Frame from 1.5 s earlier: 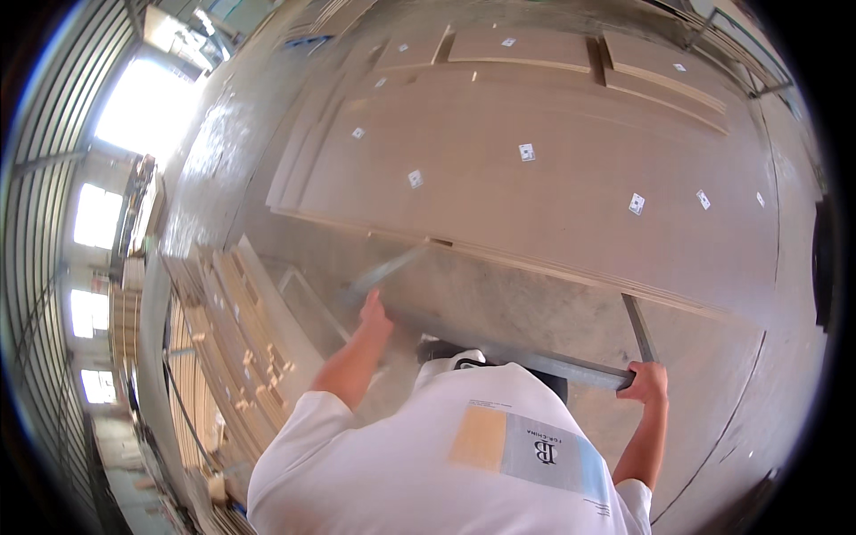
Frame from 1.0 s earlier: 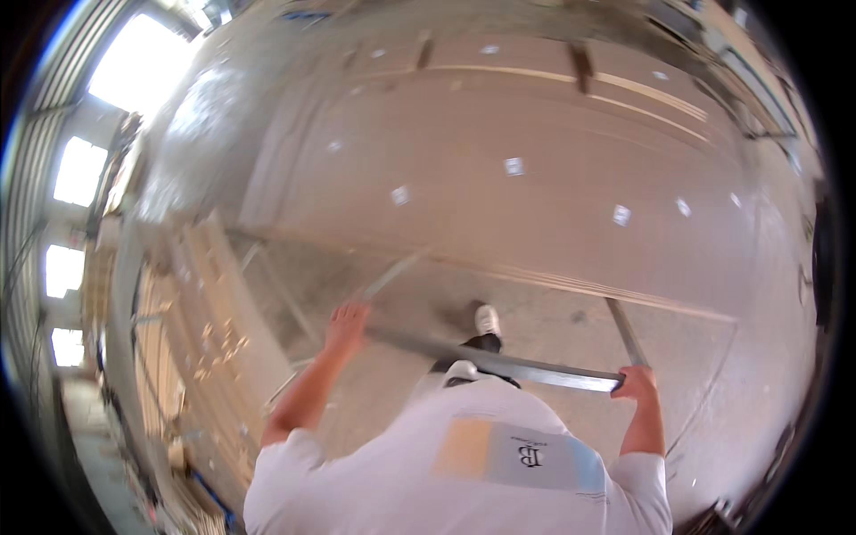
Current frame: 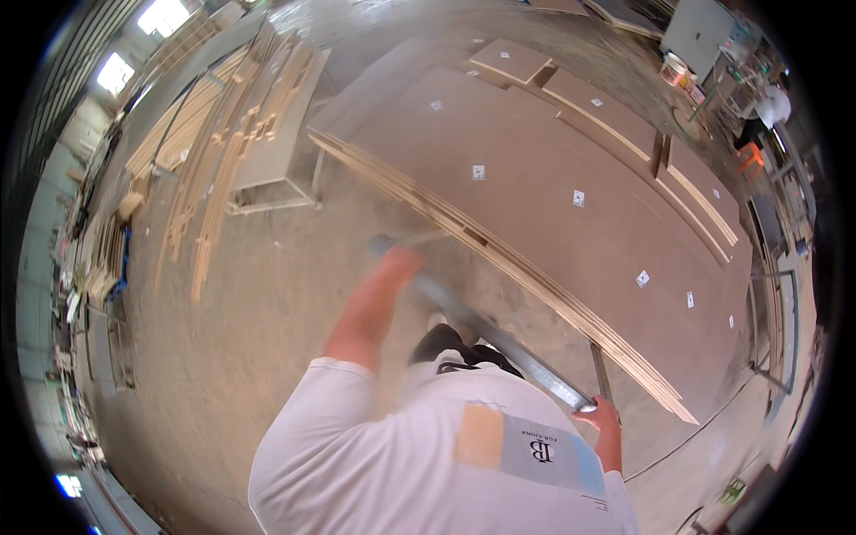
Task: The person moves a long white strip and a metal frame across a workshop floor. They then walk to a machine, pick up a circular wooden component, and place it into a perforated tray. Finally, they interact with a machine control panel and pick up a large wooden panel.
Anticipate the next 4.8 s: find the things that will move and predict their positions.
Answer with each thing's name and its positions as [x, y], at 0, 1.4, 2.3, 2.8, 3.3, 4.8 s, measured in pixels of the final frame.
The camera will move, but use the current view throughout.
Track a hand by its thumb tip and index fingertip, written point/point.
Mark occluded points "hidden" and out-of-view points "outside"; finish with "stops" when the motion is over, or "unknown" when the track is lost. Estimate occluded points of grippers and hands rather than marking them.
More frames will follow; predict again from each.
metal cart loaded with large wooden panels: [542, 221] [530, 347] [520, 485] [542, 514] outside outside
left hand: [405, 275]/[411, 273] [427, 405]/[431, 397] [377, 505]/[381, 498] [348, 529]/[351, 522] outside outside
right hand: [575, 413]/[590, 407] [561, 452]/[586, 443] outside outside outside outside

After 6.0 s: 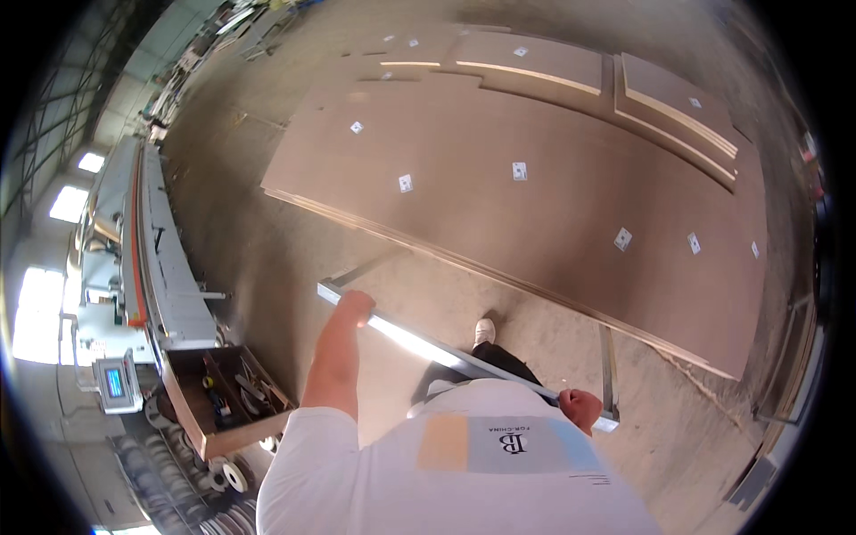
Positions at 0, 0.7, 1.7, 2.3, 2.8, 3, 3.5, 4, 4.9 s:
metal cart loaded with large wooden panels: [515, 201] [539, 249] [570, 347] [595, 393] [599, 445] [597, 469] [588, 474] [590, 461] [589, 467]
left hand: [360, 317]/[365, 313] [402, 394]/[403, 391] [505, 488]/[505, 483] [541, 520]/[542, 514] outside outside outside outside outside
right hand: [563, 392]/[565, 397] [612, 416]/[615, 418] [677, 420]/[681, 420] [697, 438]/[700, 435] [703, 460]/[709, 458] [705, 465]/[711, 465] [705, 457]/[710, 454] [703, 469]/[710, 462] [698, 476]/[704, 470]

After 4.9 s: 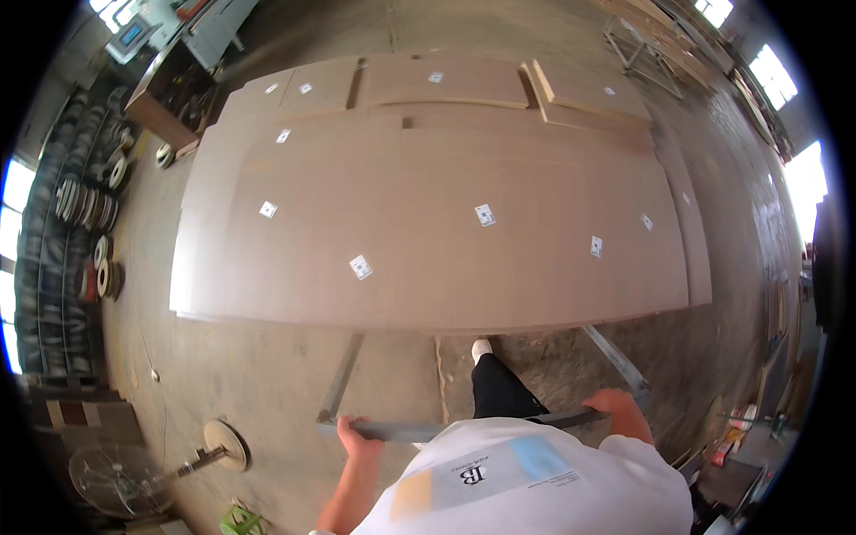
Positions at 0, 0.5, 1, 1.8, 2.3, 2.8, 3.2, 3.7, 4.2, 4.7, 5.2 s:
metal cart loaded with large wooden panels: [448, 227] [470, 228] [476, 205] [465, 191] [477, 231] [494, 238] [486, 232] [539, 241] [554, 173] [466, 157] [440, 170]
left hand: [349, 417]/[353, 420] [346, 432]/[352, 437] [351, 415]/[356, 423] [342, 387]/[344, 392] [319, 393]/[326, 395] [313, 380]/[320, 383] [322, 379]/[329, 381] [313, 380]/[320, 374] [327, 363]/[336, 369] [304, 370]/[310, 376] [309, 373]/[317, 379]
right hand: [584, 406]/[592, 411] [585, 415]/[595, 421] [587, 397]/[598, 400] [576, 398]/[581, 400] [546, 414]/[554, 415] [555, 408]/[559, 412] [559, 411]/[567, 418] [563, 415]/[567, 419] [617, 376]/[621, 382] [608, 394]/[615, 401] [605, 399]/[609, 407]

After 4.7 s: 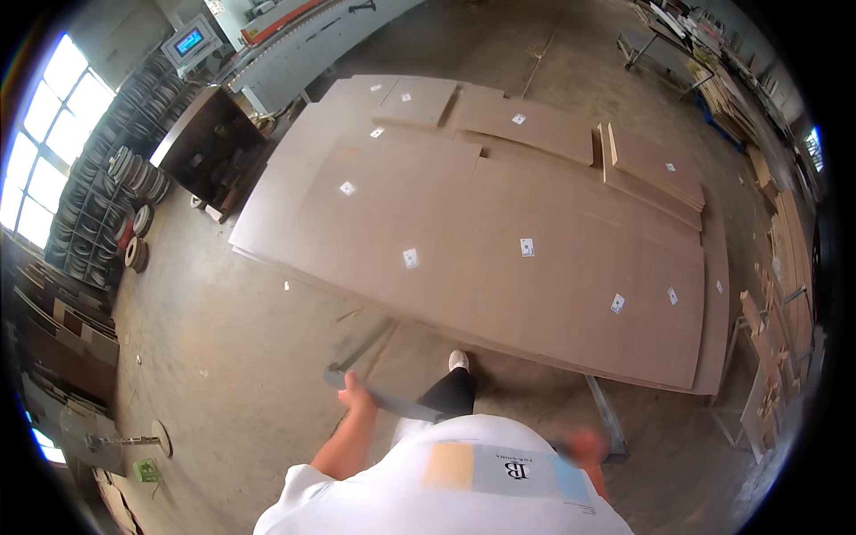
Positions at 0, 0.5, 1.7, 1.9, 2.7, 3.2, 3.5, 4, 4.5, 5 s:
metal cart loaded with large wooden panels: [495, 247] [483, 250] [466, 246] [458, 245] [436, 261] [502, 300] [526, 342] [529, 275] stops
left hand: [351, 372]/[354, 377] [354, 375]/[358, 380] [345, 346]/[346, 351] [336, 337]/[337, 340] [327, 306]/[327, 309] [327, 319]/[332, 319] [407, 389]/[405, 401] [505, 522]/[504, 514] [584, 498]/[584, 492] [622, 449]/[629, 433]
right hand: [574, 436]/[580, 444] [572, 440]/[575, 447] [544, 433]/[545, 436] [532, 428]/[533, 430] [484, 417]/[486, 420] [457, 434]/[466, 436] [461, 442]/[467, 435] [499, 523]/[499, 516] outside outside

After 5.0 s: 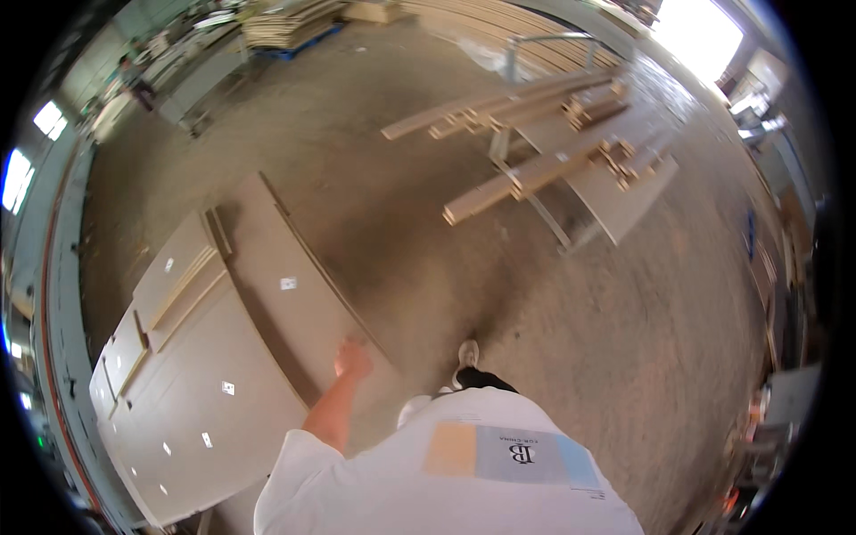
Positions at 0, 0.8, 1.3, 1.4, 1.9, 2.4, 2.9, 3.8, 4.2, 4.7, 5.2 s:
metal cart loaded with narrow wooden strips: [562, 147] [562, 147] [562, 147] [562, 147] [562, 147] [562, 147] [562, 147] [598, 140] [599, 130] stops
left hand: [369, 359]/[355, 342] [348, 309]/[351, 313] [329, 181]/[328, 185] [319, 183]/[323, 187] [301, 179]/[303, 177] [347, 86]/[350, 87] [423, 55]/[426, 60] [584, 41]/[589, 41] [586, 47]/[585, 47] [587, 47]/[586, 48] [601, 57]/[599, 56]
right hand: [535, 425]/[532, 426] [437, 218]/[440, 224] [413, 150]/[418, 153] [420, 160]/[424, 161] [390, 99]/[391, 106] [430, 84]/[428, 91] [497, 41]/[496, 47] [544, 48]/[548, 56] [542, 46]/[546, 54] [545, 46]/[545, 53] [557, 51]/[557, 54]

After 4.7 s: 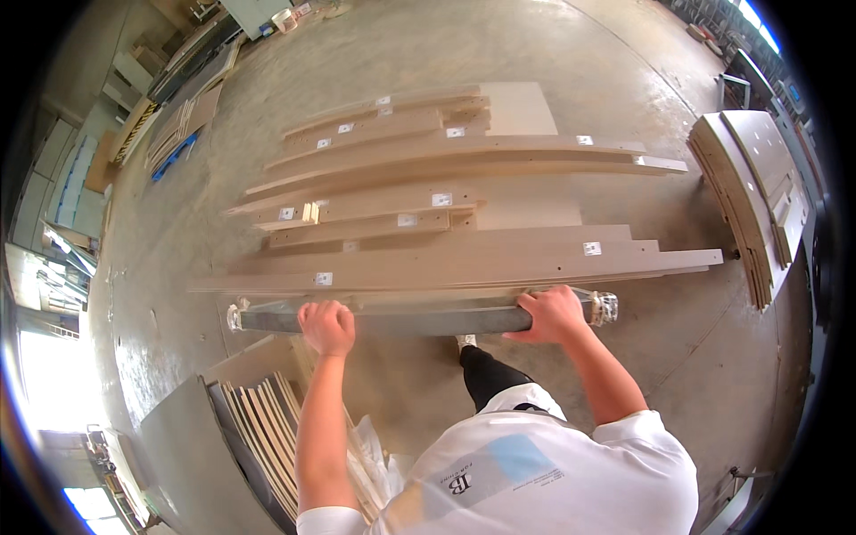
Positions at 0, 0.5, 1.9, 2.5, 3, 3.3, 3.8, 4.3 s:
metal cart loaded with narrow wooden strips: [435, 207] [428, 218] [435, 160] [431, 137] [432, 119] [448, 104] [464, 77] [487, 60]
left hand: [343, 309]/[341, 314] [338, 267]/[334, 273] [314, 180]/[311, 186] [334, 137]/[331, 142] [344, 102]/[341, 108] [358, 85]/[354, 89] [391, 53]/[387, 57] [415, 28]/[413, 32]
right hand: [512, 336]/[533, 311] [496, 306]/[516, 287] [409, 196]/[433, 184] [418, 149]/[436, 138] [420, 116]/[436, 107] [427, 92]/[442, 85] [451, 64]/[467, 62] [467, 36]/[482, 37]

